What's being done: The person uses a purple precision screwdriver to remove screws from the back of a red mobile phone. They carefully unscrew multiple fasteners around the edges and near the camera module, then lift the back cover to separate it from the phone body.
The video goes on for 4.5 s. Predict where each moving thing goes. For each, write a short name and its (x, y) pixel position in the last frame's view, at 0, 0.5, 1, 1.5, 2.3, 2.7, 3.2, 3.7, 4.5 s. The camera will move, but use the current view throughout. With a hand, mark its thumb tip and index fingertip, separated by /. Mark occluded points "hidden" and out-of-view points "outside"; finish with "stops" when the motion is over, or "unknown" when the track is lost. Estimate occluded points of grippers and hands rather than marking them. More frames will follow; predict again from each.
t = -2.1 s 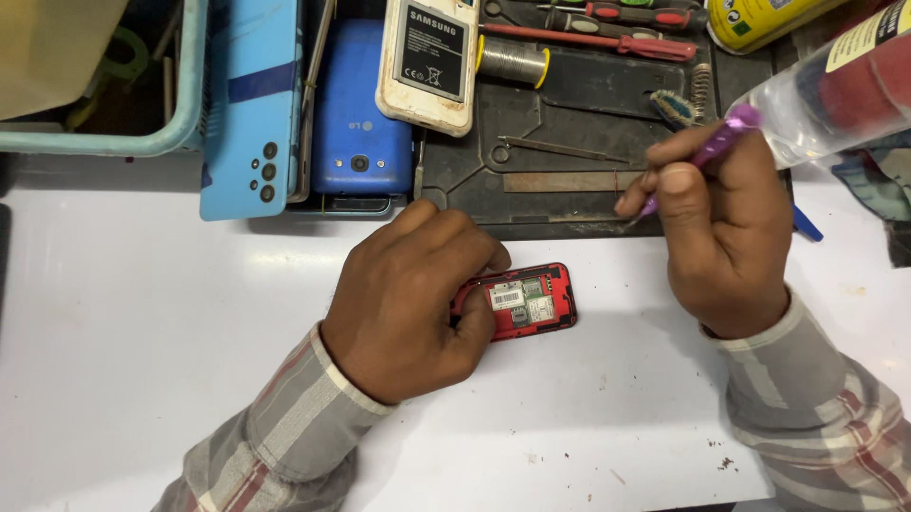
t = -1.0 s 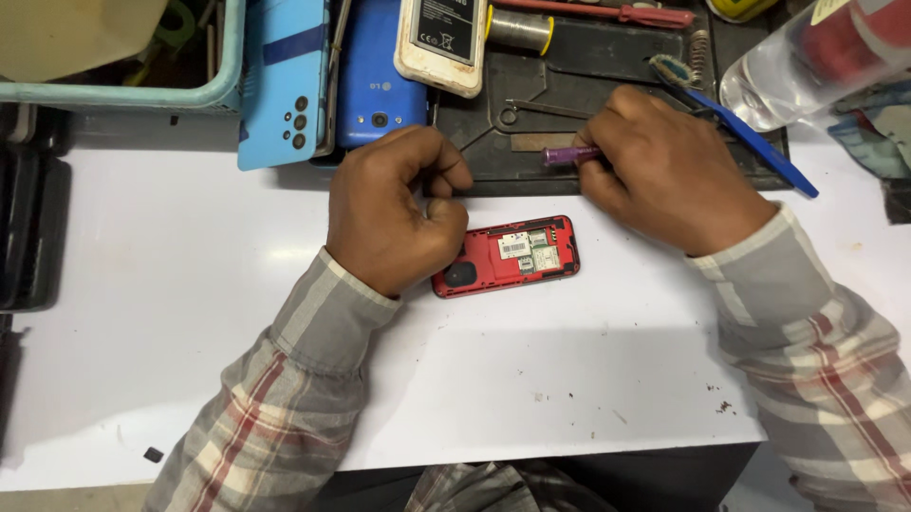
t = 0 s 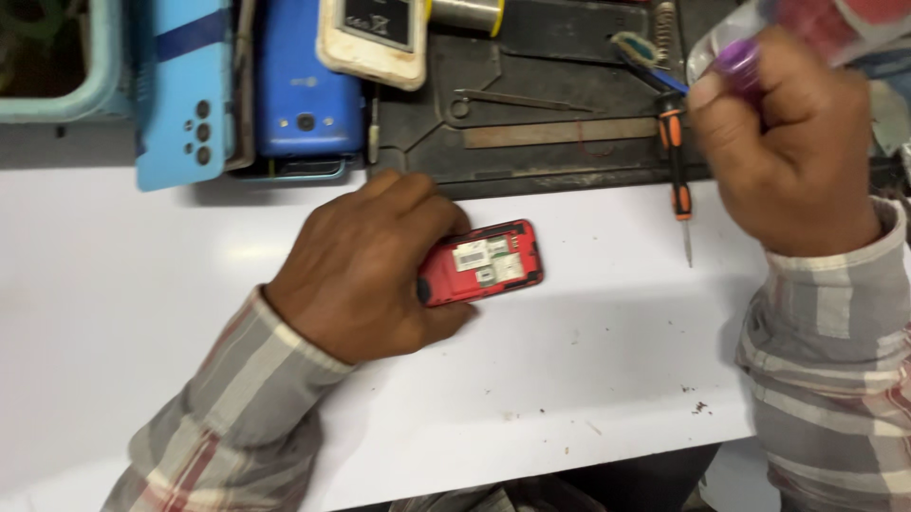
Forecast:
red keypad mobile phone: (470, 266) (408, 192) (404, 193) (479, 288) (479, 285) (481, 285) (508, 240) (543, 236) (531, 238)
purple precision screwdriver: (746, 82) (720, 88) (623, 163) (613, 184) (656, 131) (700, 120) (638, 193) (714, 158) (684, 163)
left hand: (459, 310)/(451, 239) (423, 236)/(377, 143) (412, 248)/(373, 137) (468, 330)/(474, 243) (469, 298)/(448, 221) (445, 328)/(431, 259) (493, 286)/(474, 200) (505, 303)/(506, 197) (490, 299)/(493, 199)
right hand: (704, 89)/(706, 110) (681, 87)/(689, 89) (600, 198)/(610, 179) (588, 226)/(589, 206) (610, 140)/(621, 150) (645, 111)/(649, 119) (588, 191)/(585, 167) (636, 167)/(623, 167) (624, 174)/(603, 174)

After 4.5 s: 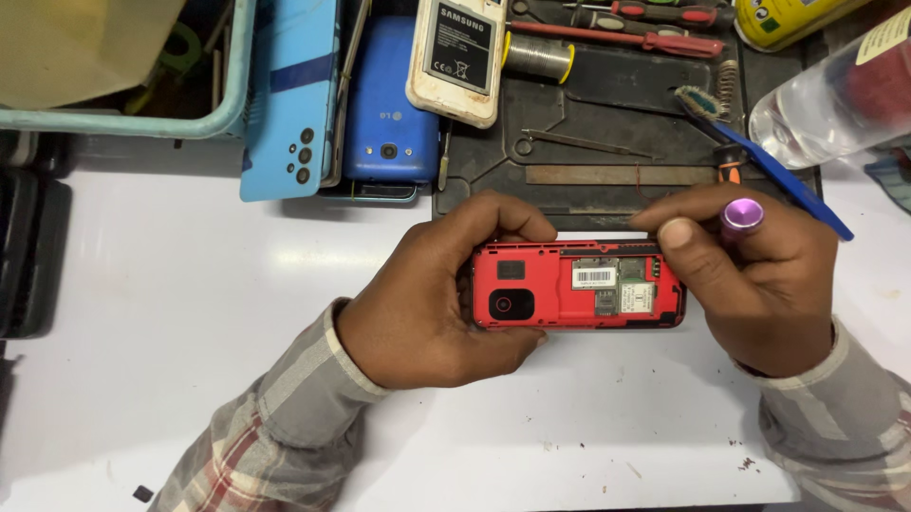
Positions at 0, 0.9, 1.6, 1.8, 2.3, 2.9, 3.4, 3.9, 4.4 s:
red keypad mobile phone: (578, 284) (573, 287) (573, 290) (577, 288) (575, 283) (544, 279) (554, 287) (545, 308) (548, 310)
purple precision screwdriver: (739, 225) (713, 233) (713, 240) (706, 233) (676, 226) (600, 283) (637, 259) (746, 207) (657, 249)
left hand: (535, 341)/(545, 245) (533, 338)/(548, 247) (529, 339)/(547, 247) (536, 336)/(553, 247) (538, 335)/(546, 248) (483, 299)/(506, 238) (528, 296)/(534, 250) (533, 348)/(523, 278) (533, 346)/(528, 280)
right hand: (676, 230)/(653, 227) (663, 246)/(639, 241) (664, 251)/(641, 249) (663, 252)/(638, 247) (642, 244)/(627, 240) (599, 298)/(600, 273) (598, 296)/(617, 268) (710, 208)/(671, 201) (607, 275)/(623, 239)

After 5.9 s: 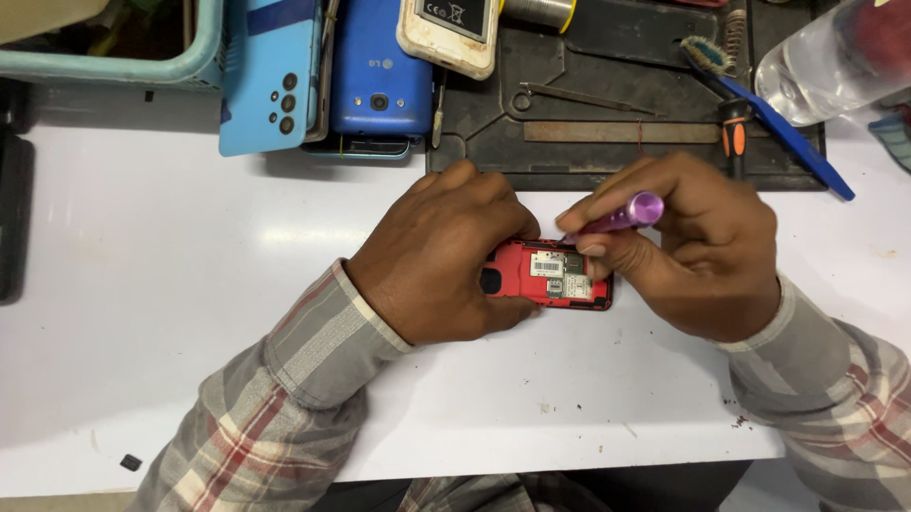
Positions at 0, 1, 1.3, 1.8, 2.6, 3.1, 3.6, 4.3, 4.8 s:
red keypad mobile phone: (541, 274) (540, 273) (540, 274) (539, 274) (540, 270) (543, 230) (547, 223) (526, 237) (526, 236)
purple precision screwdriver: (611, 222) (612, 212) (636, 209) (633, 199) (708, 162) (764, 122) (762, 141) (668, 194) (667, 193)
left hand: (524, 308)/(519, 246) (523, 312)/(517, 248) (522, 311)/(517, 249) (522, 310)/(519, 247) (521, 309)/(522, 234) (516, 228)/(532, 227) (540, 245)/(548, 182) (534, 235)/(530, 194) (530, 237)/(527, 196)
right hand: (587, 239)/(596, 211) (629, 221)/(606, 202) (627, 211)/(640, 181) (651, 204)/(637, 179) (725, 151)/(727, 137) (782, 105)/(786, 103) (784, 126)/(787, 108) (655, 198)/(677, 161) (656, 199)/(673, 162)

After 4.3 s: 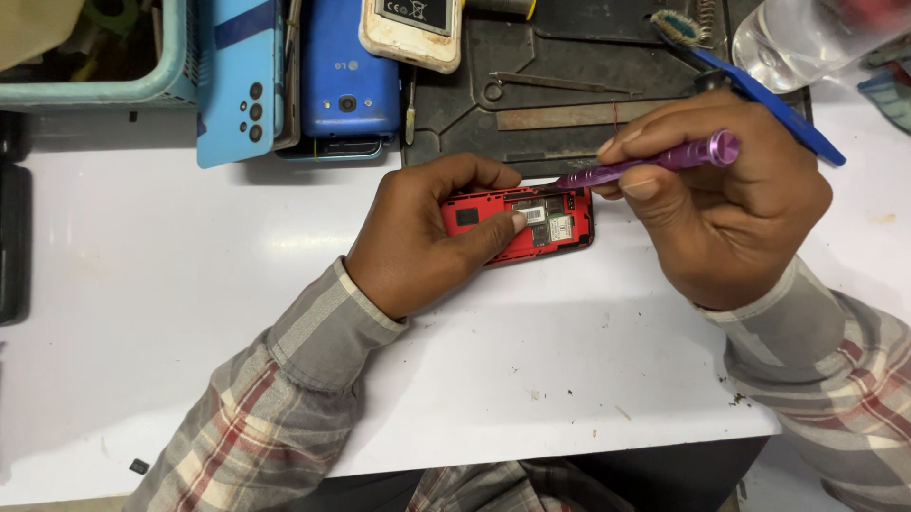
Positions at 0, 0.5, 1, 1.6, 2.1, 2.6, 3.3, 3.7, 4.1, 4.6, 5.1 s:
red keypad mobile phone: (512, 225) (512, 225) (512, 225) (512, 225) (511, 226) (517, 218) (536, 226) (539, 227) (530, 233) (505, 152) (559, 203)
purple precision screwdriver: (641, 169) (640, 169) (634, 161) (641, 170) (632, 161) (757, 99) (765, 78) (805, 63) (801, 65) (782, 94) (676, 206)
left hand: (519, 222)/(514, 182) (515, 224)/(511, 184) (514, 225)/(510, 187) (514, 225)/(510, 187) (512, 226)/(508, 183) (517, 231)/(509, 183) (514, 251)/(519, 221) (538, 274)/(522, 217) (541, 271)/(526, 202) (458, 151)/(497, 147) (497, 172)/(560, 188)
right hand: (627, 175)/(648, 136) (628, 175)/(645, 137) (651, 167)/(676, 123) (644, 171)/(683, 122) (661, 165)/(669, 115) (833, 67)/(788, 63) (826, 35)/(810, 36) (863, 39)/(827, 35) (859, 49)/(794, 60) (857, 47)/(809, 55) (647, 162)/(622, 162)

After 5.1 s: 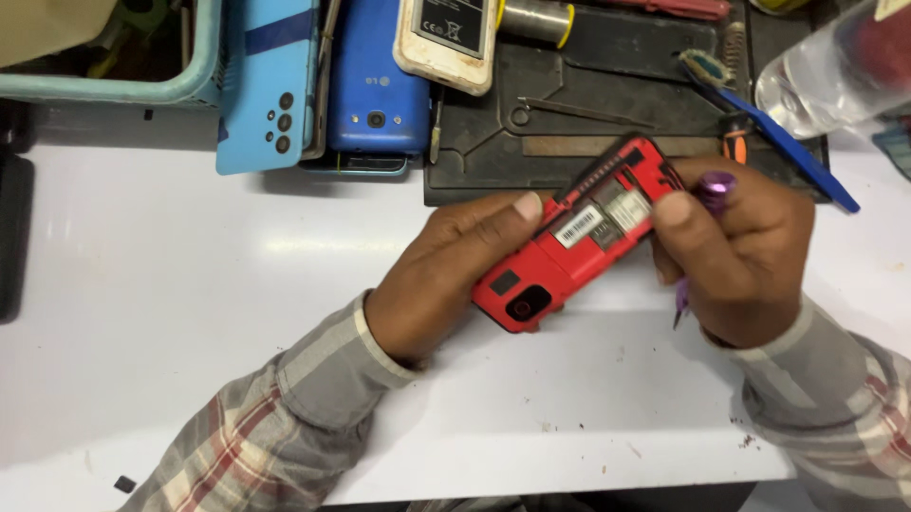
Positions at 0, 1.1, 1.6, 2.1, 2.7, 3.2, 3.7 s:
red keypad mobile phone: (578, 233) (601, 235) (582, 245) (562, 244) (559, 238) (548, 222) (514, 190)
purple precision screwdriver: (697, 245) (709, 236) (696, 241) (676, 239) (671, 239) (770, 152) (644, 185)
left hand: (521, 200)/(580, 218) (538, 213)/(606, 207) (522, 219)/(595, 226) (506, 224)/(582, 220) (517, 216)/(584, 205) (535, 232)/(553, 139) (508, 203)/(518, 108)
right hand: (672, 199)/(643, 196) (702, 182)/(659, 202) (684, 195)/(653, 204) (662, 191)/(625, 202) (656, 190)/(619, 196) (863, 108)/(752, 162) (683, 194)/(674, 182)

